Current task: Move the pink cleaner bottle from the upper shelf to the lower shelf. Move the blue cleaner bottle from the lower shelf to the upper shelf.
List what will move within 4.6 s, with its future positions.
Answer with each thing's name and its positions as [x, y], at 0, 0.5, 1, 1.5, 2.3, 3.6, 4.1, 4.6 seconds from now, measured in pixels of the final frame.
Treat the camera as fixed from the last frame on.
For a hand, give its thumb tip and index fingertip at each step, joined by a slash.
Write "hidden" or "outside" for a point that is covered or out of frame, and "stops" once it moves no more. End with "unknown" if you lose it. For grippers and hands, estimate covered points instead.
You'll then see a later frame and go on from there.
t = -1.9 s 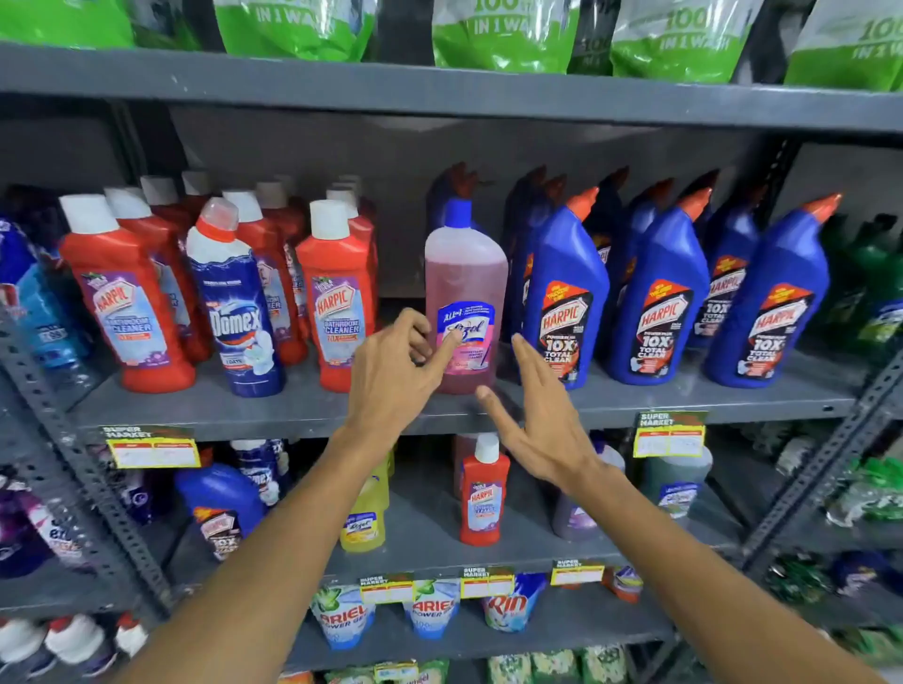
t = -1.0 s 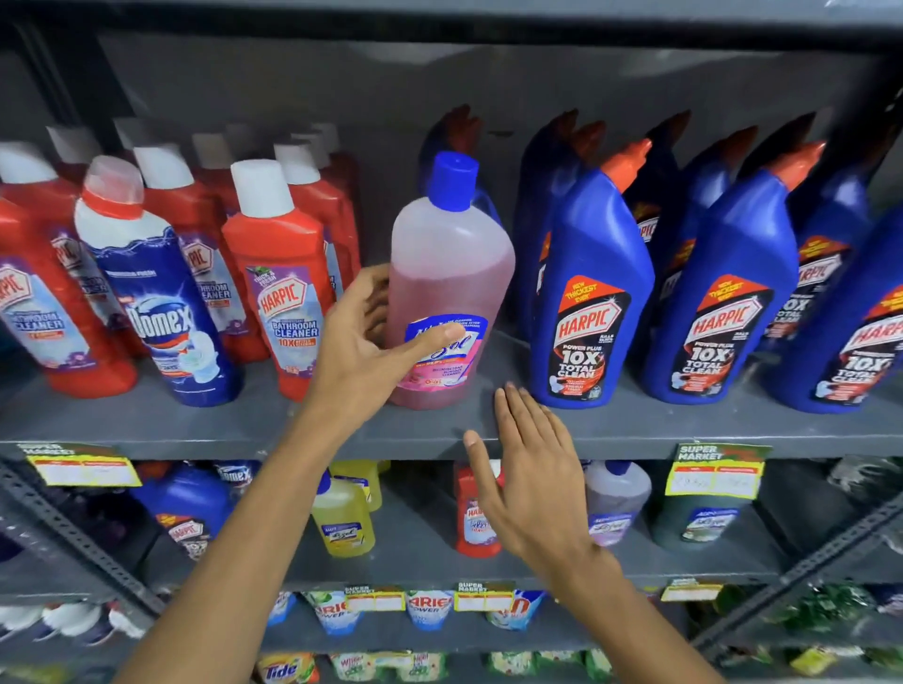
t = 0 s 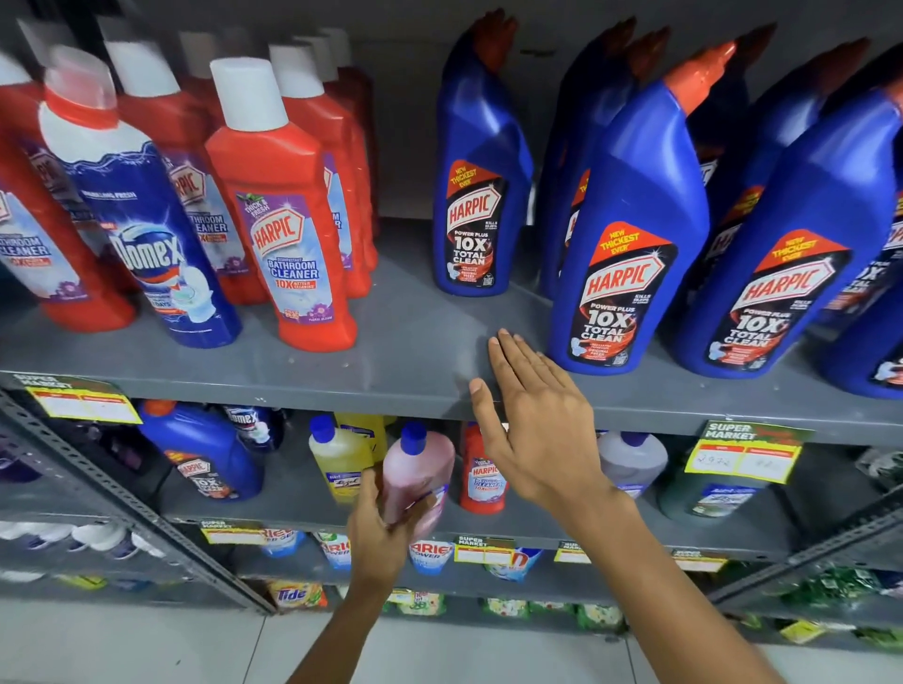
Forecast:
pink cleaner bottle with blue cap: [416, 478] [412, 465] stops
blue Harpic bottle with orange cap: [200, 450] [200, 450] [200, 450] [200, 450] [200, 450] [171, 500] [242, 424] [386, 228]
left hand: [431, 502]/[399, 473] [424, 480]/[391, 453] [400, 461]/[387, 442] [377, 455]/[378, 440] [311, 565]/[310, 564] [194, 532]/[182, 497] [277, 505]/[262, 443] [417, 325]/[391, 260]
right hand: [482, 383]/[502, 343] [482, 382]/[502, 342] [484, 382]/[503, 342] [482, 382]/[502, 343] [323, 529]/[322, 476] [266, 519]/[280, 481] [423, 446]/[427, 397] [499, 391]/[522, 354]

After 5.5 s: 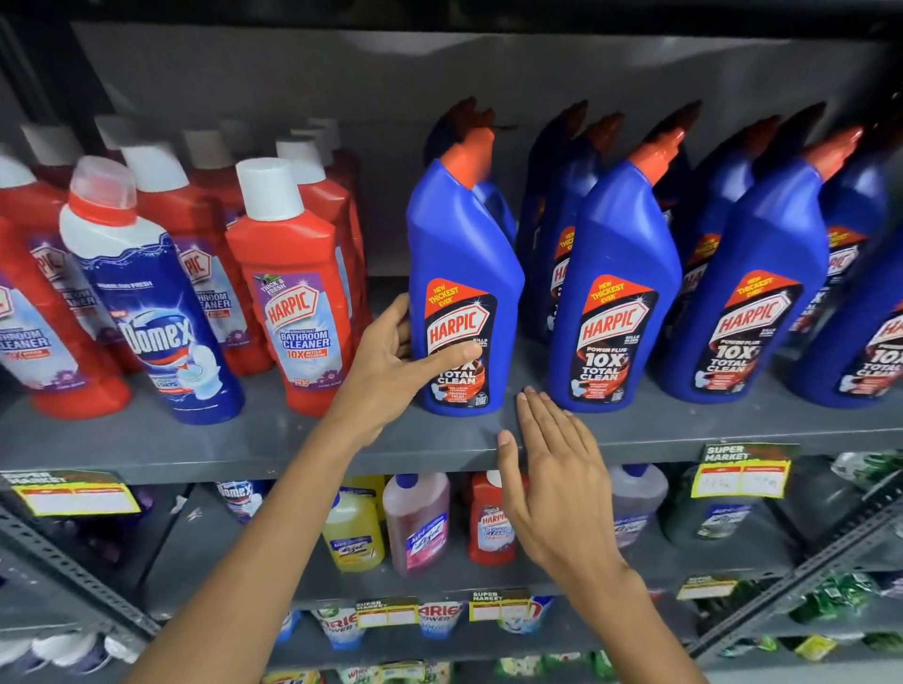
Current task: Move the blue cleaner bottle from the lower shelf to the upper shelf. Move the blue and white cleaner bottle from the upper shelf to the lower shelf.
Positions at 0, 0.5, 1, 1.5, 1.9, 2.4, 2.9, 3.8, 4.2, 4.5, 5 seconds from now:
blue and white Domex bottle: [152, 300] [152, 300] [152, 300] [152, 300] [152, 300] [157, 302] [7, 398] [196, 540] [204, 538] stops
left hand: [474, 350]/[452, 299] [475, 349]/[449, 300] [455, 374]/[397, 321] [484, 569]/[463, 548] [363, 448]/[352, 462] [191, 348]/[154, 309] [80, 489]/[23, 441] [206, 577]/[191, 529] [209, 576]/[198, 534] [210, 573]/[203, 535] [306, 639]/[283, 647]
right hand: [511, 436]/[527, 399] [511, 437]/[527, 399] [511, 436]/[527, 397] [551, 553]/[569, 499] [488, 518]/[496, 454] [226, 469]/[261, 416] [251, 453]/[266, 413] [249, 452]/[265, 413] [247, 452]/[265, 411] [245, 454]/[263, 413] [357, 533]/[347, 490]

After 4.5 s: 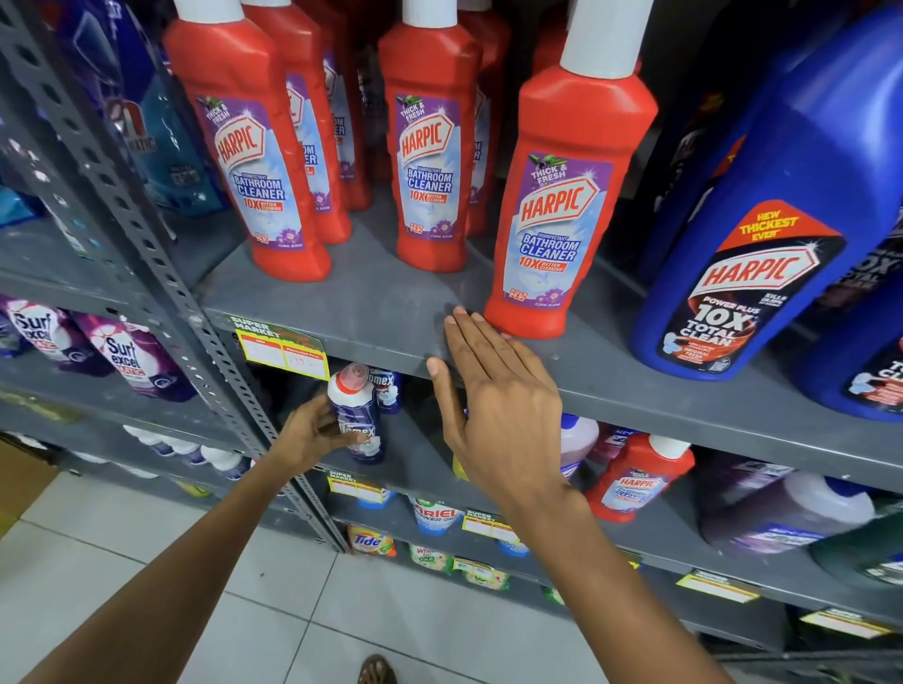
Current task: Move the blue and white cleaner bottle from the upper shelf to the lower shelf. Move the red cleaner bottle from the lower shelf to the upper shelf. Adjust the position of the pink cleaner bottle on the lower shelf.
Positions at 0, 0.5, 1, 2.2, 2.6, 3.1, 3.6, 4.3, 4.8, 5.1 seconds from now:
pink cleaner bottle with blue cap: [576, 443] [576, 443] [576, 443] [576, 443] [576, 443] [576, 443] [576, 443] [576, 443] [576, 443] [577, 462]
red Harpic bottle with white cap: [638, 477] [638, 477] [638, 477] [425, 373] [351, 188] [392, 186] [398, 180] [382, 298] stops
left hand: [355, 445]/[349, 410] [429, 528]/[409, 528] [651, 517]/[615, 467] [416, 431]/[424, 380] [349, 232]/[336, 148] [373, 217]/[368, 140] [383, 211]/[378, 136] [424, 443]/[405, 429] [574, 480]/[538, 442] [568, 474]/[539, 444]
right hand: [446, 357]/[463, 319] [541, 468]/[546, 424] [664, 562]/[690, 526] [532, 463]/[541, 414] [439, 383]/[471, 332] [451, 369]/[473, 331] [449, 368]/[469, 330] [534, 485]/[545, 442] [652, 542]/[673, 512] [666, 539]/[681, 508]

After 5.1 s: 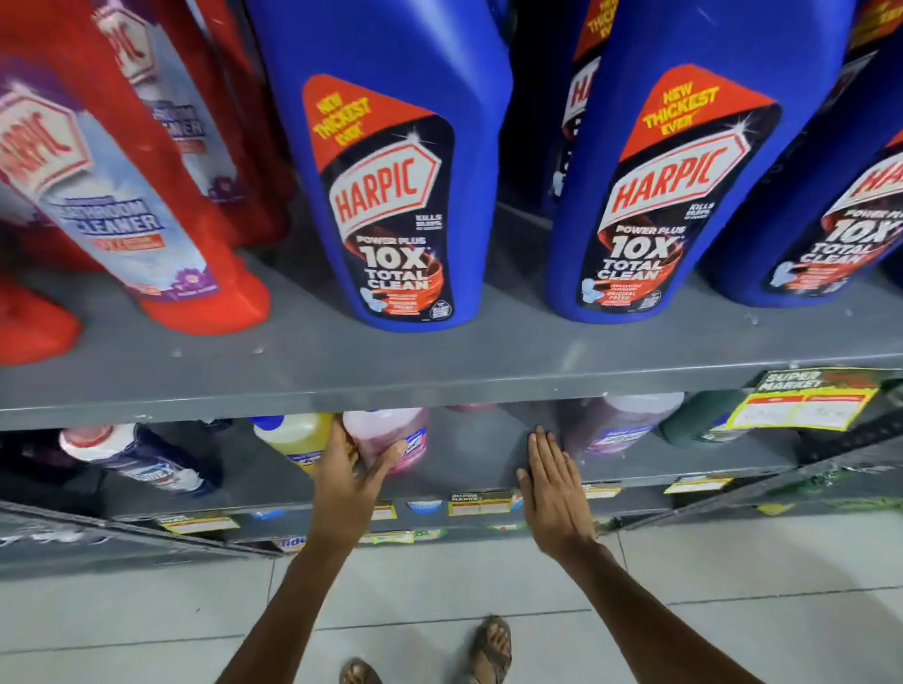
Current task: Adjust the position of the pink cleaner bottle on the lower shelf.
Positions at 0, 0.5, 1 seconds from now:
pink cleaner bottle with blue cap: [389, 437] [476, 435] [489, 436]
left hand: [399, 446]/[366, 422] [462, 454]/[448, 410] [471, 455]/[457, 405]

